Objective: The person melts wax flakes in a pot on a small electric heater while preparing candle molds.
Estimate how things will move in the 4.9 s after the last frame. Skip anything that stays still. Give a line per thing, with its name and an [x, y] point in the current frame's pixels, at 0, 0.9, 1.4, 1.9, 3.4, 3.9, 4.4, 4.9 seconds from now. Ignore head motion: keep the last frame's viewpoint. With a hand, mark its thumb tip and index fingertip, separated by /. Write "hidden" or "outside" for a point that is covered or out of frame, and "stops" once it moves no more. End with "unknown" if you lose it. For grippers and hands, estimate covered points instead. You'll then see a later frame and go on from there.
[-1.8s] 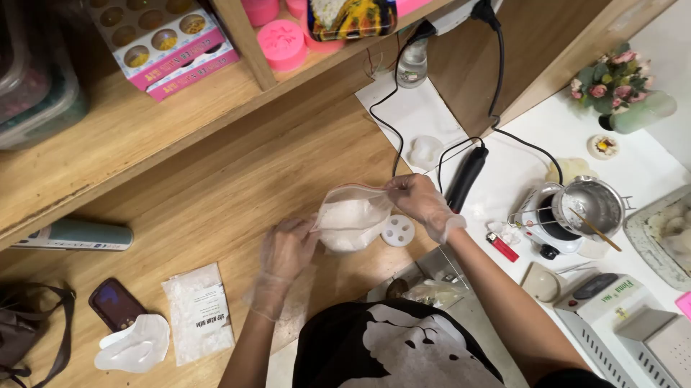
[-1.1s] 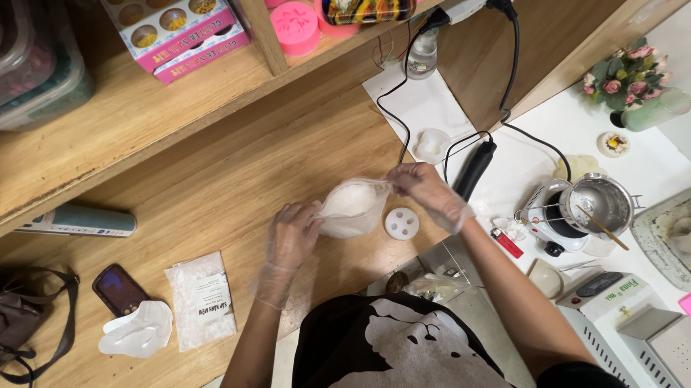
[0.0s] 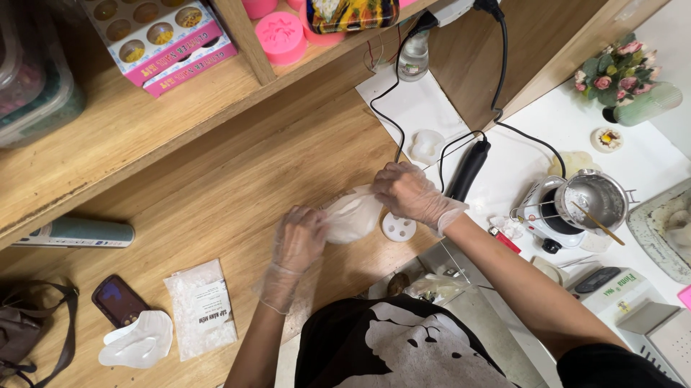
clear zip bag of white wax flakes: [350, 216] [352, 221] [361, 224] [366, 225] [343, 235] [345, 227] [308, 133] [310, 125]
left hand: [327, 226]/[323, 218] [343, 220]/[340, 219] [354, 215]/[350, 212] [361, 215]/[354, 214] [306, 248]/[300, 249] [327, 234]/[323, 233] [290, 116]/[290, 139] [303, 175]/[302, 185]
right hand: [378, 199]/[374, 190] [363, 216]/[360, 211] [363, 218]/[361, 214] [374, 217]/[373, 214] [366, 241]/[354, 204] [384, 231]/[395, 199] [473, 316]/[479, 307] [605, 292]/[601, 290]

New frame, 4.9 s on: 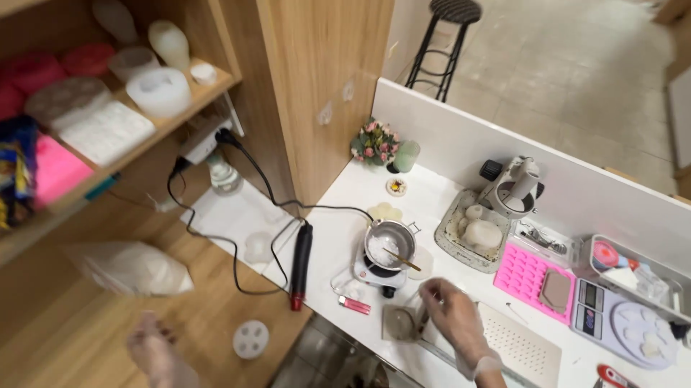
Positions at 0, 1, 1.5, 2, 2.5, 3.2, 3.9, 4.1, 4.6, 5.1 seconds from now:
long gold stirring spoon: [402, 259] [395, 230] [406, 228] [398, 244] [403, 232] [401, 233] [394, 246] [395, 242] [404, 230] [402, 227]
left hand: [146, 314]/[150, 323] [361, 263]/[351, 258] [358, 260]/[356, 241] stops
right hand: [421, 293]/[424, 290] [406, 243]/[404, 237] [417, 239]/[419, 240] [410, 248]/[412, 250] [416, 245]/[417, 247] [412, 241]/[413, 243] [404, 252]/[407, 255] [404, 246]/[404, 248] [408, 229]/[415, 234] [410, 234]/[414, 239]

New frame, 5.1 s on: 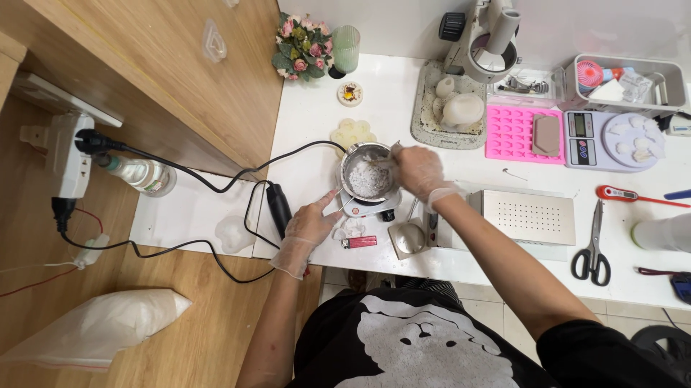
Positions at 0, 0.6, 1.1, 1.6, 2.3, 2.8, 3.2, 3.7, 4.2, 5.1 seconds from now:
long gold stirring spoon: [380, 160] [384, 181] [386, 179] [389, 179] [387, 178] [390, 162] [378, 180] [389, 158] [396, 171] [395, 179]
left hand: [342, 215]/[335, 190] [341, 215]/[334, 191] [342, 216]/[335, 192] [342, 216]/[335, 193] [341, 216]/[334, 193] [342, 217]/[335, 193] [342, 216]/[334, 192] [342, 217]/[334, 192] [349, 220]/[321, 185] [385, 219]/[388, 221]
right hand: [391, 161]/[396, 163] [400, 178]/[397, 178] [405, 177]/[403, 177] [408, 176]/[405, 177] [404, 173]/[403, 173] [400, 161]/[402, 163] [395, 175]/[390, 178] [395, 161]/[404, 163] [413, 171]/[414, 172] [410, 179]/[410, 180]

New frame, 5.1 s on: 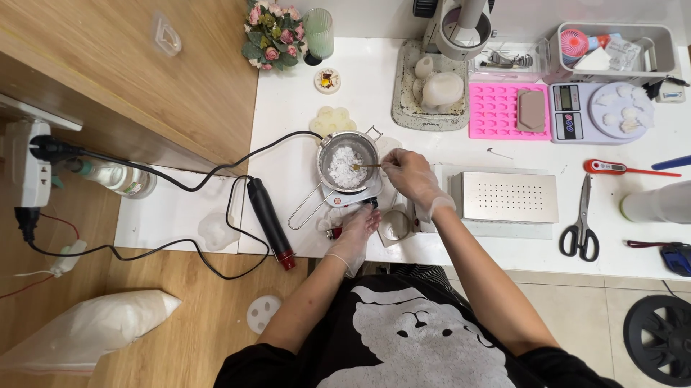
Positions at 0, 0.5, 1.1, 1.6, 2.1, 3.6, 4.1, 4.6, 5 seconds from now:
long gold stirring spoon: [371, 166] [378, 169] [378, 169] [378, 169] [358, 167] [360, 157] [363, 168] [370, 151] [365, 174]
left hand: [369, 206]/[373, 208] [370, 231]/[371, 235] [325, 254]/[331, 258] [319, 252]/[324, 254] [306, 252]/[310, 255] [244, 269]/[248, 279] stops
right hand: [386, 165]/[387, 165] [404, 197]/[413, 198] [386, 208]/[389, 203] [401, 197]/[403, 198] [348, 162]/[362, 162] [371, 157]/[368, 154] [384, 151]/[379, 155] [379, 146]/[377, 146] [378, 156]/[374, 161]

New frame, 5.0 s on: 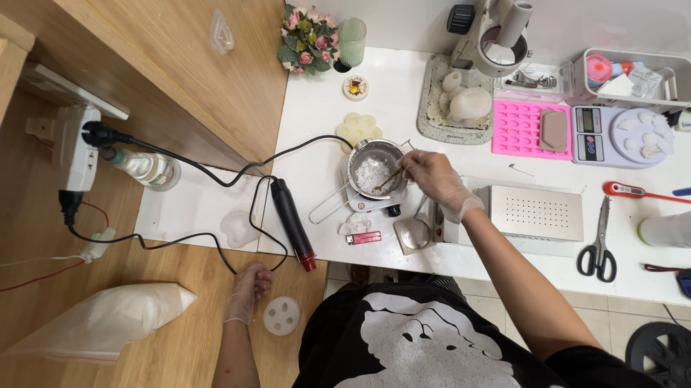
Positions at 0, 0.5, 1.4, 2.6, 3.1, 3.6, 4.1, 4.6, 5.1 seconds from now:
long gold stirring spoon: [390, 179] [383, 172] [392, 177] [399, 166] [405, 173] [401, 152] [400, 158] [402, 167] [406, 176]
left hand: [262, 267]/[265, 278] [262, 266]/[265, 277] [263, 266]/[266, 278] [263, 267]/[266, 278] [262, 267]/[265, 278] [264, 267]/[264, 277] [264, 267]/[266, 277] [383, 229]/[386, 234] [395, 214]/[396, 218]
right hand: [405, 162]/[400, 167] [399, 163]/[392, 165] [403, 159]/[398, 160] [410, 160]/[409, 161] [417, 164]/[414, 162] [414, 153]/[411, 150] [419, 156]/[412, 156] [433, 162]/[422, 164] [440, 171]/[430, 172]

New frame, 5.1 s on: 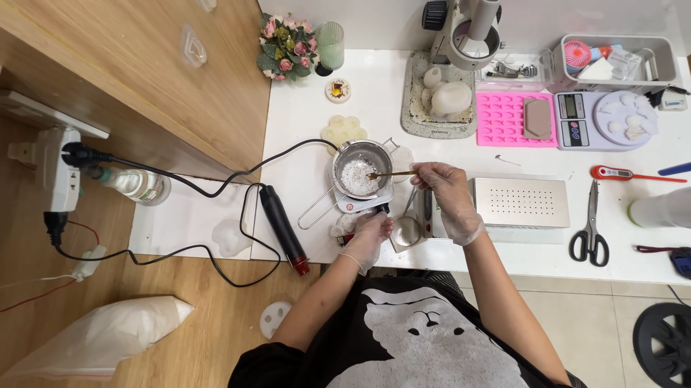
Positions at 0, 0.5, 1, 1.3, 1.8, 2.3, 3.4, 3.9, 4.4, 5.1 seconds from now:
long gold stirring spoon: [391, 175] [392, 176] [369, 189] [377, 155] [380, 179] [376, 160] [380, 152] [376, 154] [375, 183] [369, 178]
left hand: [386, 213]/[387, 217] [391, 212]/[386, 218] [366, 238]/[368, 245] [260, 265]/[265, 274] [228, 285]/[241, 290] stops
right hand: [421, 168]/[412, 171] [416, 168]/[407, 169] [381, 191]/[375, 185] [392, 161]/[388, 155] [392, 165]/[389, 165] [389, 163]/[383, 161] [394, 148]/[388, 147] [389, 153]/[384, 151] [381, 176]/[378, 174] [386, 167]/[382, 171]

